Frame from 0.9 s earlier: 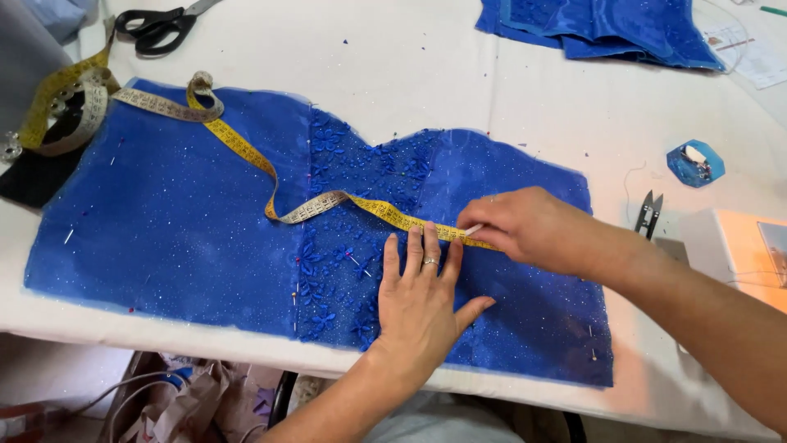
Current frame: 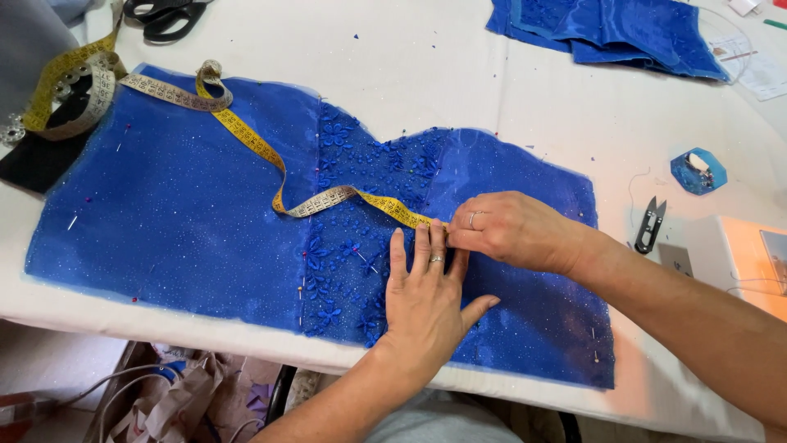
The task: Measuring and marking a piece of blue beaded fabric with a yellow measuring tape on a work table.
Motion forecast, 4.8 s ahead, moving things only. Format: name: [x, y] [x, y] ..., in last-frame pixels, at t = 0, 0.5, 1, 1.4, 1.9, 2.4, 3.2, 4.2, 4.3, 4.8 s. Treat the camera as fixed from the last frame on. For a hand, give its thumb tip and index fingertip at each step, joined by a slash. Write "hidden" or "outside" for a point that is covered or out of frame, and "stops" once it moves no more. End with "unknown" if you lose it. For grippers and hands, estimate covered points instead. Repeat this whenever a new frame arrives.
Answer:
yellow measuring tape: [299, 210] [300, 210] [305, 210] [309, 207] [319, 210] [328, 211] [317, 212] [329, 216] stops
left hand: [498, 298]/[459, 237] [497, 299]/[458, 234] [497, 300]/[464, 239] [435, 238]/[440, 226] [427, 221]/[419, 221] [428, 255]/[423, 256] [411, 252]/[406, 238] [483, 339]/[454, 271] [482, 347]/[456, 280] [479, 371]/[452, 291]
right hand: [460, 238]/[457, 241] [459, 241]/[459, 244] [535, 190]/[517, 180] [598, 266]/[595, 251] [607, 272]/[610, 266] [603, 298]/[597, 289] [606, 306]/[603, 297] [606, 303]/[610, 306] [609, 304]/[616, 307] [609, 317]/[613, 323]

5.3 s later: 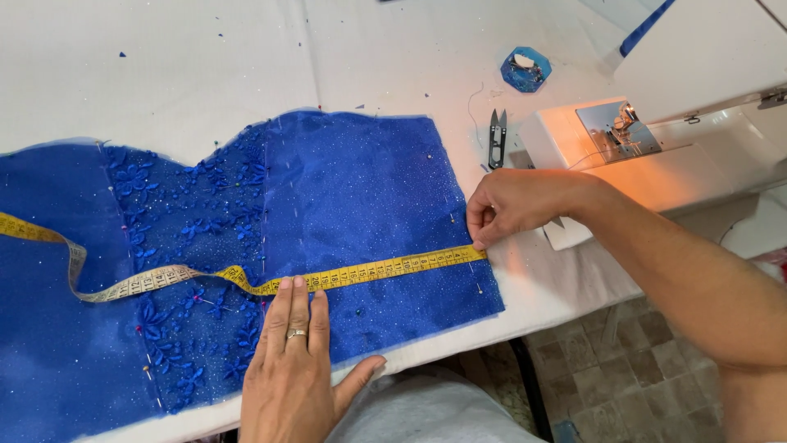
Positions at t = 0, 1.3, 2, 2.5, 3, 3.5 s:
left hand: [382, 361]/[317, 290] [404, 352]/[321, 285] [403, 351]/[322, 284] [402, 351]/[327, 285] [401, 351]/[326, 284] [408, 368]/[326, 283]
right hand: [476, 248]/[483, 251] [384, 216]/[369, 208] [318, 263]/[313, 266] [316, 265]/[310, 266] [316, 264]/[312, 265] [320, 298]/[311, 292]

